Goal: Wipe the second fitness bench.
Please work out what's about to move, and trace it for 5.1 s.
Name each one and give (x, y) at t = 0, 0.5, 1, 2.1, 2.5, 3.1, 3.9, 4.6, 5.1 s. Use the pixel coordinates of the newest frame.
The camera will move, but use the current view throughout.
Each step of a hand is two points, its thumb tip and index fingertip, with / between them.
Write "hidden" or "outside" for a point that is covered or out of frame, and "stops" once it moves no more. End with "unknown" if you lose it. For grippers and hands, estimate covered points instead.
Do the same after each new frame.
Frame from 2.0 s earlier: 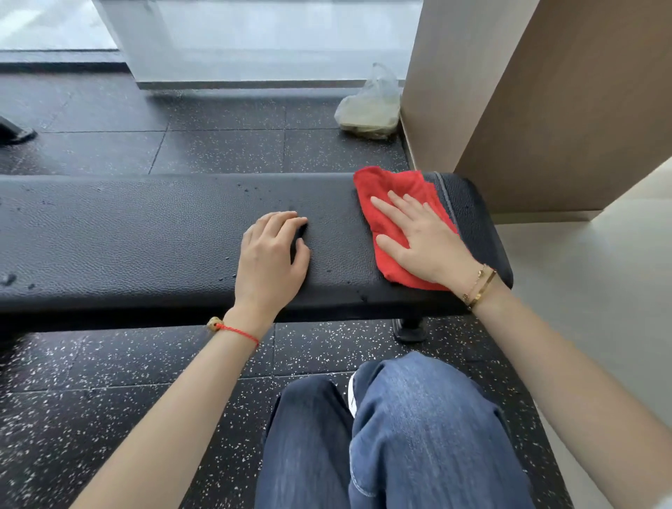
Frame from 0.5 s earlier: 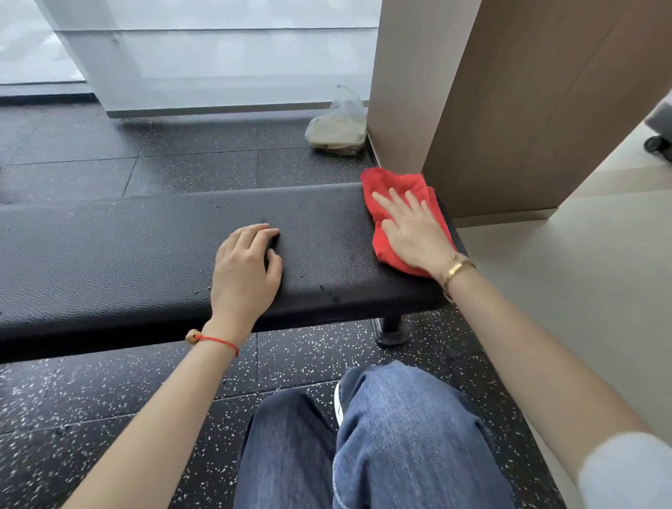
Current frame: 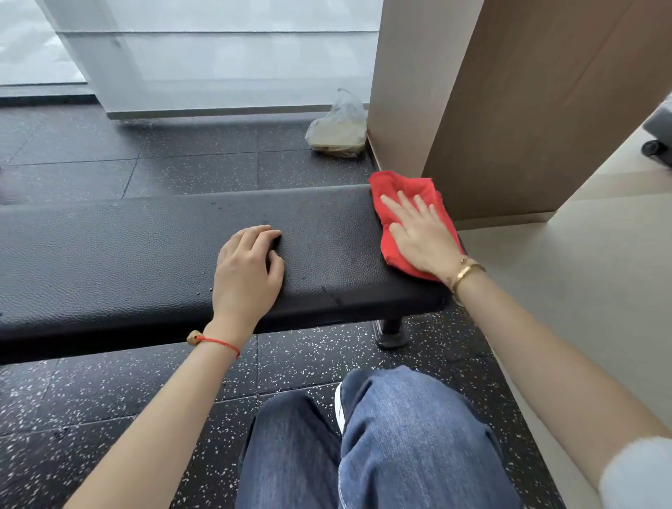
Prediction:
red cleaning cloth: (414, 225) (376, 248) (391, 234) (425, 216) (409, 234) (337, 256) (292, 219) (241, 224) (260, 231)
left hand: (271, 254)/(274, 236) (270, 255)/(274, 236) (269, 254)/(274, 237) (272, 255)/(274, 236) (272, 255)/(275, 236) (272, 257)/(274, 237) (154, 257)/(159, 238) (152, 260)/(153, 236) (153, 264)/(151, 239)
right hand: (395, 224)/(386, 195) (356, 250)/(346, 215) (369, 235)/(359, 205) (407, 211)/(404, 185) (381, 235)/(374, 203) (301, 260)/(300, 220) (270, 222)/(255, 192) (210, 233)/(201, 196) (230, 232)/(226, 196)

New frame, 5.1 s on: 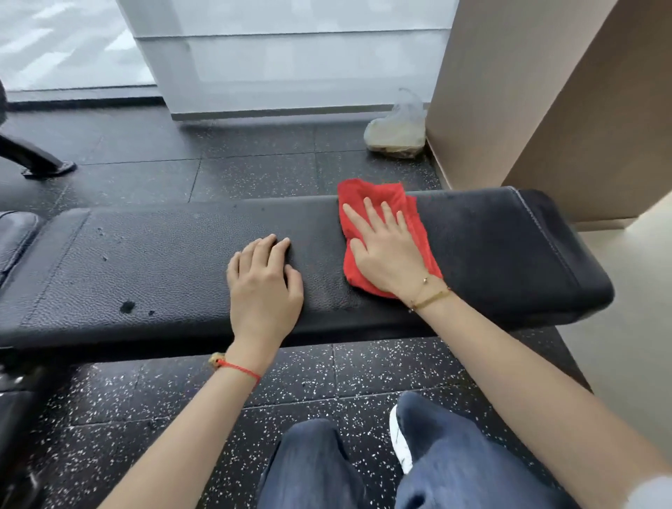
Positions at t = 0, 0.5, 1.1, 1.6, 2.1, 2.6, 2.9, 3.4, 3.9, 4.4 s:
red cleaning cloth: (384, 238) (406, 232) (418, 222) (461, 218) (425, 225) (439, 244) (392, 280) (370, 287) (383, 282) (359, 235)
right hand: (355, 238)/(350, 202) (377, 229)/(375, 196) (392, 217)/(389, 187) (437, 209)/(439, 183) (398, 221)/(396, 190) (410, 241)/(409, 206) (374, 286)/(357, 249) (349, 298)/(331, 259) (357, 289)/(343, 248) (334, 236)/(323, 204)

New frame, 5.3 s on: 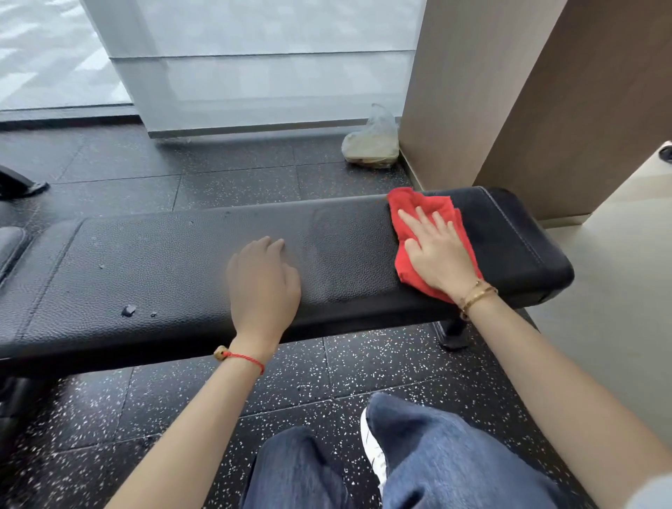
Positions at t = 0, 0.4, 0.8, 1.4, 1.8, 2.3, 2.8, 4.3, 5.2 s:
red cleaning cloth: (432, 244) (445, 257) (436, 263) (361, 262) (347, 231) (383, 226) (458, 244) (437, 224) (343, 276)
left hand: (282, 268)/(275, 246) (282, 268)/(275, 246) (282, 268)/(275, 246) (282, 269)/(275, 245) (283, 269)/(275, 246) (283, 267)/(276, 246) (283, 268)/(276, 245) (368, 258)/(365, 240) (238, 277)/(230, 259)
right hand: (410, 240)/(402, 210) (429, 258)/(417, 226) (417, 267)/(404, 233) (343, 272)/(323, 240) (326, 231)/(313, 203) (358, 224)/(352, 197) (436, 240)/(432, 210) (416, 221)/(404, 195) (324, 283)/(303, 250)

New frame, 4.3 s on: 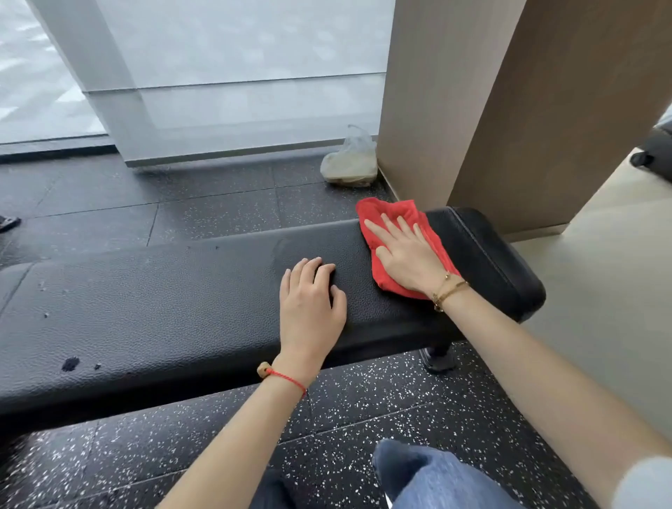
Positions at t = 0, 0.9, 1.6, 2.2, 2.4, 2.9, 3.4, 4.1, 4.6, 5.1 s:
red cleaning cloth: (403, 248) (303, 311) (238, 254) (191, 255) (195, 268) (106, 313) (68, 319) (107, 320) (61, 326) (55, 307)
left hand: (332, 289)/(328, 269) (192, 318)/(184, 299) (189, 316)/(185, 295) (182, 318)/(167, 296) (130, 326)/(122, 302) outside outside outside outside outside
right hand: (381, 246)/(369, 220) (283, 320)/(259, 286) (215, 257)/(195, 233) (167, 262)/(141, 242) (176, 279)/(141, 259) (75, 335)/(34, 309) (22, 341)/outside (79, 343)/(35, 316) (18, 353)/outside (8, 328)/outside

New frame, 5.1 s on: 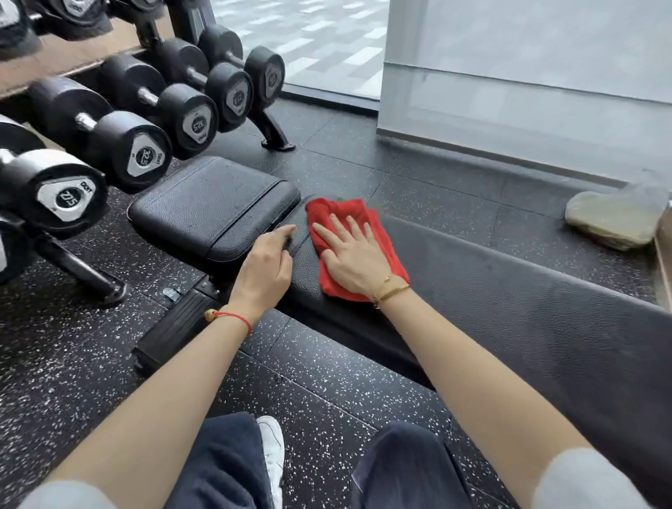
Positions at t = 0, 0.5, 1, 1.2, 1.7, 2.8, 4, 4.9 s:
red cleaning cloth: (352, 249) (409, 251) (482, 275) (433, 291) (453, 286) (424, 312) (485, 305) (671, 371)
left hand: (282, 253)/(289, 228) (307, 254)/(306, 241) (358, 264)/(357, 249) (359, 264)/(358, 250) (357, 263)/(358, 250) (357, 263)/(358, 250) (360, 266)/(356, 250) (503, 342)/(502, 308)
right hand: (325, 249)/(317, 222) (380, 247)/(378, 218) (450, 265)/(450, 234) (405, 291)/(398, 254) (419, 280)/(426, 245) (386, 305)/(395, 266) (451, 298)/(455, 260) (630, 352)/(635, 312)

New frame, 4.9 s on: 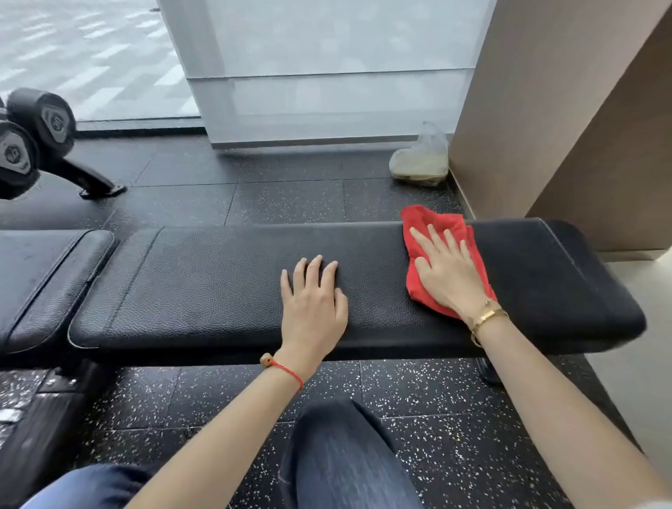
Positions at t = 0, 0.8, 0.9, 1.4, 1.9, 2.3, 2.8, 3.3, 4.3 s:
red cleaning cloth: (444, 259) (473, 270) (480, 291) (477, 280) (557, 265) (525, 248) (438, 249) (251, 274) (199, 268)
left hand: (336, 291)/(330, 265) (407, 287)/(402, 263) (407, 289)/(402, 263) (408, 291)/(400, 267) (408, 290)/(400, 266) (409, 289)/(400, 266) (379, 290)/(375, 276) (182, 283)/(182, 262) (150, 280)/(156, 260)
right hand: (419, 257)/(414, 228) (448, 269)/(442, 237) (457, 294)/(446, 256) (452, 282)/(443, 246) (530, 257)/(532, 231) (500, 240)/(495, 216) (416, 247)/(402, 221) (220, 282)/(205, 252) (175, 269)/(166, 240)

